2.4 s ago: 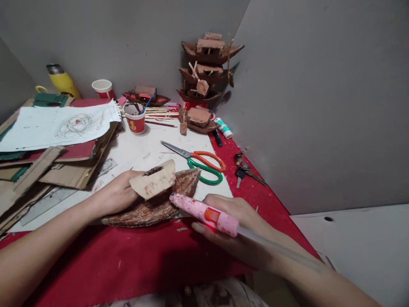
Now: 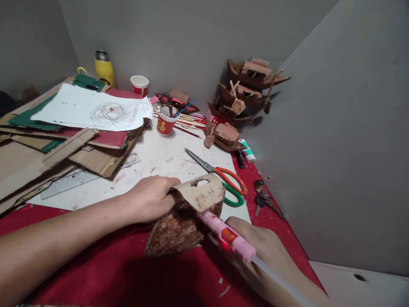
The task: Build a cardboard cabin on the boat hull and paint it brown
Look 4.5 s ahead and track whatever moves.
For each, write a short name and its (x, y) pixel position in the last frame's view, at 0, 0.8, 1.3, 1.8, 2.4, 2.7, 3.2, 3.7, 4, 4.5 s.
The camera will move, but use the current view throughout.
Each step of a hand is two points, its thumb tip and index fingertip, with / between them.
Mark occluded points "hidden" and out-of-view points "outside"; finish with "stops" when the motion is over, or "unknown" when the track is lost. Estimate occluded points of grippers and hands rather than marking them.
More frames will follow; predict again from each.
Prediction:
brown cardboard boat hull: (181, 224) (181, 225) (181, 224) (187, 225) (190, 230) (190, 237) (175, 223) (173, 224) (173, 224) (177, 229)
curved cardboard cabin roof with cut-out windows: (201, 191) (200, 193) (201, 194) (194, 181) (204, 192) (229, 202) (215, 218) (205, 221) stops
pink hot glue gun: (228, 236) (217, 251) (224, 242) hidden hidden hidden (257, 199) stops
left hand: (176, 196)/(175, 203) (174, 197)/(174, 204) (173, 197)/(173, 204) (180, 186)/(182, 193) (200, 206)/(203, 205) (192, 213)/(189, 201) (160, 207)/(170, 203) (160, 206)/(169, 206) (164, 208)/(168, 206) (168, 207)/(175, 202)
right hand: (219, 240)/(228, 247) (214, 246)/(213, 249) (220, 240)/(225, 249) unknown

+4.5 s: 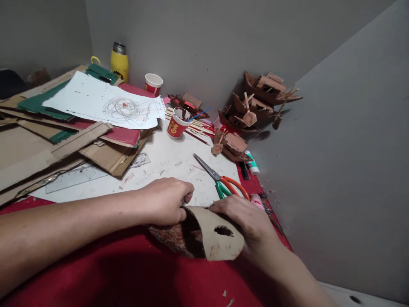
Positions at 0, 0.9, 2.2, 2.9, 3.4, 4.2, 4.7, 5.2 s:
brown cardboard boat hull: (187, 237) (188, 250) (200, 240) (216, 245) (210, 242) (204, 241) (203, 237) (214, 239)
curved cardboard cabin roof with cut-out windows: (217, 233) (213, 255) (217, 246) (214, 233) (209, 230) (206, 233) (206, 230) (217, 232)
left hand: (178, 213)/(186, 208) (187, 226)/(194, 226) (197, 221)/(209, 208) (226, 238)/(224, 224) (199, 243)/(213, 232) (189, 263)/(205, 264) (185, 247)/(197, 255) (187, 247)/(200, 255)
right hand: (216, 219)/(210, 217) (211, 228)/(212, 239) (212, 233)/(216, 235) (217, 224)/(217, 230) (215, 225)/(213, 228) (216, 226)/(213, 228) (216, 225)/(214, 228) (250, 237)/(231, 210)

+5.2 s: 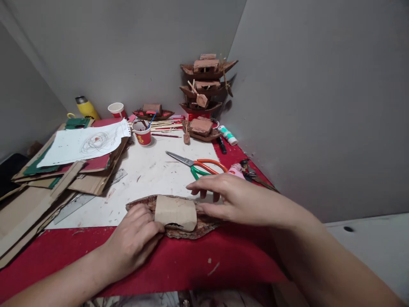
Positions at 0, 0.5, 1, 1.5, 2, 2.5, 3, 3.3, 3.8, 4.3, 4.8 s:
brown cardboard boat hull: (174, 218) (172, 216) (172, 215) (163, 207) (172, 222) (169, 224) (166, 216) (157, 206) (158, 210) stops
curved cardboard cabin roof with cut-out windows: (176, 212) (173, 208) (173, 209) (160, 199) (173, 215) (170, 217) (166, 209) (156, 200) (163, 206) stops
pink hot glue gun: (237, 172) (237, 172) (237, 172) (237, 172) (237, 172) (237, 172) (237, 172) (237, 172) (245, 184) (299, 237) (215, 253)
left hand: (157, 232)/(165, 234) (157, 228)/(164, 232) (157, 227)/(167, 215) (146, 212)/(147, 197) (153, 230)/(161, 219) (156, 229)/(163, 210) (153, 222)/(158, 209) (146, 212)/(150, 200) (153, 226)/(161, 213) (153, 223)/(163, 211) (152, 221)/(161, 207)
right hand: (199, 207)/(185, 191) (180, 223)/(169, 199) (181, 226)/(168, 199) (209, 235)/(204, 220) (183, 231)/(178, 218) (179, 232)/(173, 221) (176, 224)/(170, 214) (240, 189)/(242, 171) (249, 192)/(246, 177) (270, 246)/(242, 217) (204, 268)/(204, 260)

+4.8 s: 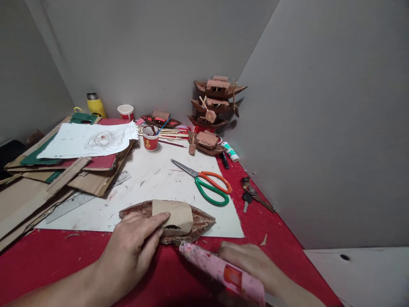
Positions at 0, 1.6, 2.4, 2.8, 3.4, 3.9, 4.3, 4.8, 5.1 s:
brown cardboard boat hull: (169, 222) (167, 221) (167, 222) (167, 223) (169, 226) (163, 220) (160, 215) (159, 212) (153, 190)
curved cardboard cabin roof with cut-out windows: (173, 216) (173, 214) (172, 215) (172, 217) (172, 220) (168, 216) (164, 211) (163, 204) (160, 185)
pink hot glue gun: (227, 272) hidden (210, 260) (266, 232) (251, 226) stops
left hand: (159, 229)/(171, 215) (161, 228)/(172, 218) (161, 228)/(172, 218) (159, 231)/(172, 220) (155, 233)/(167, 214) (148, 232)/(165, 220) (148, 225)/(158, 213) (143, 214)/(153, 193) (130, 182)/(116, 156)

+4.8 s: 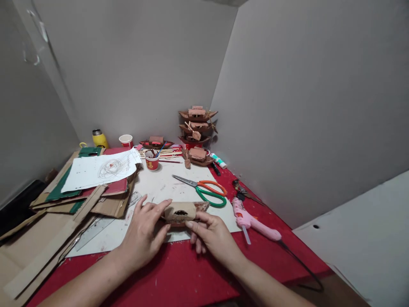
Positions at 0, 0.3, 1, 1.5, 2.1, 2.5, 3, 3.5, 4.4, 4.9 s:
brown cardboard boat hull: (178, 218) (171, 201) (168, 229) (183, 249) (176, 247) (178, 249) (183, 249) (182, 252) (163, 232) (160, 223)
curved cardboard cabin roof with cut-out windows: (180, 211) (175, 195) (164, 213) (183, 236) (180, 235) (183, 238) (185, 239) (184, 240) (162, 217) (157, 212)
left hand: (165, 223)/(172, 202) (154, 196)/(136, 179) (154, 193)/(175, 198) (177, 206)/(183, 196) (172, 200)/(179, 191) (175, 201)/(183, 193) (178, 202)/(183, 193) (179, 203)/(187, 194) (152, 191)/(176, 199) (144, 190)/(165, 193)
right hand: (185, 220)/(183, 221) (180, 207)/(179, 208) (226, 208)/(210, 197) (185, 207)/(177, 190) (182, 209)/(174, 185) (187, 215)/(176, 189) (188, 217)/(177, 194) (184, 215)/(177, 194) (197, 192)/(193, 168) (185, 234)/(183, 198)

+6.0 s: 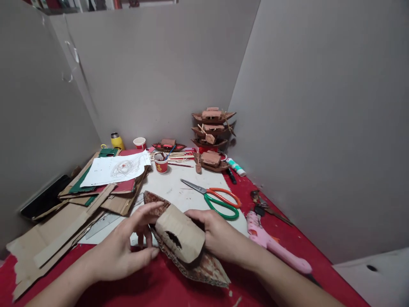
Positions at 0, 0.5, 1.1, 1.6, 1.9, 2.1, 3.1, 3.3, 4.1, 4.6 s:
brown cardboard boat hull: (181, 243) (179, 243) (181, 233) (181, 228) (180, 227) (181, 227) (184, 268) (184, 270) (180, 270) (193, 260)
curved cardboard cabin roof with cut-out windows: (180, 233) (177, 235) (180, 228) (182, 223) (180, 221) (180, 222) (184, 259) (185, 259) (182, 262) (193, 252)
left hand: (157, 245)/(162, 208) (160, 237)/(157, 238) (167, 234)/(161, 235) (163, 232)/(161, 238) (164, 232)/(160, 236) (164, 231)/(160, 235) (168, 271)/(168, 267) (169, 272)/(167, 265) (170, 274)/(174, 265) (179, 275)/(179, 266)
right hand: (186, 232)/(176, 232) (198, 241)/(188, 227) (199, 251)/(197, 257) (199, 243)/(193, 241) (198, 243)/(191, 236) (195, 241)/(191, 241) (217, 273)/(211, 264) (198, 272)/(190, 250) (214, 286)/(203, 262) (209, 279)/(200, 266)

